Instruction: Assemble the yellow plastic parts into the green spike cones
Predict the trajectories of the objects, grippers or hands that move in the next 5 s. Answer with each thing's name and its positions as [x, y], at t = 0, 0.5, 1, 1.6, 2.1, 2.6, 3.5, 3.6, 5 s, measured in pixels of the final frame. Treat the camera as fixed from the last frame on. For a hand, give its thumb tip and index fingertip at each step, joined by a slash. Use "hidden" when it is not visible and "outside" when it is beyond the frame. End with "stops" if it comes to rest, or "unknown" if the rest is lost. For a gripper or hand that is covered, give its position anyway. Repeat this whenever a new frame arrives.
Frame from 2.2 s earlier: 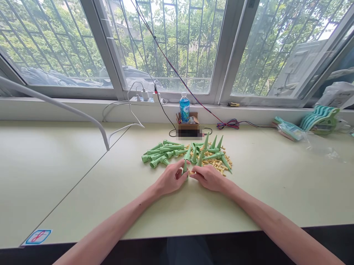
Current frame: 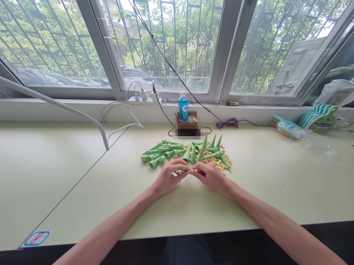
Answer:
right hand: [192, 172]/[192, 172] [192, 173]/[193, 174] [192, 173]/[194, 175] [191, 176]/[190, 172] [191, 175]/[192, 175] [192, 175]/[193, 178] [191, 176]/[193, 177] [191, 176]/[194, 178] [192, 176]/[196, 180]

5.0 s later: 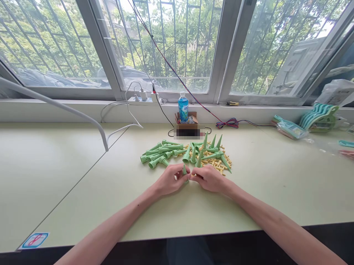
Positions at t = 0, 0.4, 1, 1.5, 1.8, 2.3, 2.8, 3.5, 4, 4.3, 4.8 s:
green spike cone: [185, 172] [185, 170] [183, 169] [183, 171] [183, 172] [184, 172] [188, 175] [191, 174] [193, 177] [194, 179] [210, 161]
left hand: [190, 175]/[189, 177] [189, 176]/[192, 174] [188, 174]/[194, 169] [188, 174]/[193, 172] [189, 175]/[194, 174] [189, 174]/[193, 172] [191, 175]/[192, 166] [190, 183]/[196, 167] [185, 169]/[189, 171] [184, 167]/[188, 172] [182, 165]/[184, 174]
right hand: [192, 176]/[196, 181] [192, 174]/[196, 178] [194, 173]/[201, 177] [195, 172]/[203, 178] [195, 173]/[204, 179] [194, 172]/[203, 178] [193, 172]/[194, 176] [190, 175]/[196, 178] [191, 174]/[197, 180] [192, 173]/[199, 179] [211, 153]/[218, 163]

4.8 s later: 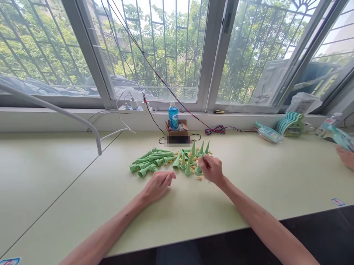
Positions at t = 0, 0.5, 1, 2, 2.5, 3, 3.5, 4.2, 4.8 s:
green spike cone: [199, 167] [206, 136] [203, 142] stops
bunch of green spike cones: [150, 161] [150, 161] [150, 161] [150, 161] [150, 161] [150, 161] [152, 162] [155, 165] [155, 168]
left hand: [173, 173]/[175, 182] [174, 173]/[175, 182] [176, 174]/[174, 184] [177, 176]/[174, 186] [174, 173]/[171, 185] [164, 160]/[165, 161] [162, 145]/[161, 150] [164, 153]/[164, 156] [166, 156]/[167, 160]
right hand: [200, 159]/[207, 169] [208, 127]/[209, 135] [203, 134]/[205, 141] [203, 136]/[206, 134] [180, 177]/[179, 180] [171, 191]/[171, 195] stops

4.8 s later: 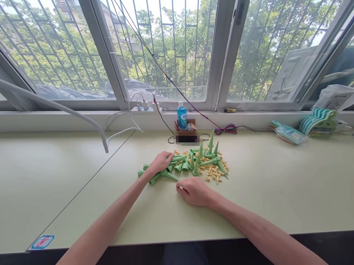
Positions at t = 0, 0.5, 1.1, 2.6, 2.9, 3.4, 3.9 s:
green spike cone: [169, 175] [169, 175] [169, 175] [169, 175] [169, 175] [172, 181] [175, 186]
left hand: [175, 154]/[176, 158] [176, 154]/[176, 156] [189, 150]/[188, 153] [188, 150]/[184, 158] [186, 149]/[182, 156] [180, 172]/[174, 180] [182, 187]/[175, 189]
right hand: [180, 189]/[181, 193] [186, 181]/[186, 185] [189, 175]/[190, 179] [187, 176]/[187, 180] [184, 181]/[179, 180] [186, 177]/[183, 180] [186, 178]/[182, 181]

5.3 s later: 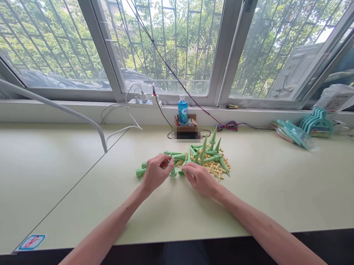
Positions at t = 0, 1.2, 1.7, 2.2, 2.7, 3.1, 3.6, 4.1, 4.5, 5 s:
green spike cone: [173, 168] [175, 167] [176, 167] [175, 168] [174, 171] [174, 173] [177, 176] [178, 179] stops
left hand: [172, 159]/[170, 166] [180, 169]/[173, 175] [179, 170]/[174, 175] [178, 170]/[172, 176] [178, 173]/[174, 176] [176, 178]/[174, 179] [181, 183]/[180, 185] [185, 182]/[183, 177] [182, 177]/[173, 181] [182, 172]/[169, 180]
right hand: [187, 173]/[180, 173] [187, 174]/[179, 173] [186, 174]/[179, 173] [187, 174]/[180, 173] [187, 175]/[180, 173] [188, 175]/[181, 174] [187, 181]/[184, 180] [188, 182]/[193, 186] [189, 182]/[192, 187] [191, 185]/[192, 189]

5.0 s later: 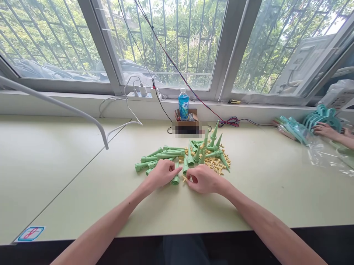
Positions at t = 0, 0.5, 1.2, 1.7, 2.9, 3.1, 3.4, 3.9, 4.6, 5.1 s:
small yellow plastic valve: [185, 180] [185, 169] [184, 162] [184, 162] [191, 159] [190, 159] [190, 159] [191, 159] [191, 160] [185, 166]
left hand: [182, 167]/[168, 175] [181, 159]/[179, 166] [182, 159]/[180, 166] [182, 159]/[180, 168] [180, 165]/[178, 168] [179, 166]/[177, 169] [181, 167]/[177, 169] [182, 170]/[175, 177] [181, 163]/[176, 169] [181, 159]/[178, 162]
right hand: [191, 181]/[191, 184] [188, 173]/[189, 174] [188, 168]/[186, 165] [187, 166]/[185, 165] [192, 160]/[190, 163] [192, 160]/[190, 164] [192, 161]/[190, 164] [192, 161]/[191, 164] [192, 161]/[191, 164] [188, 165]/[188, 170]

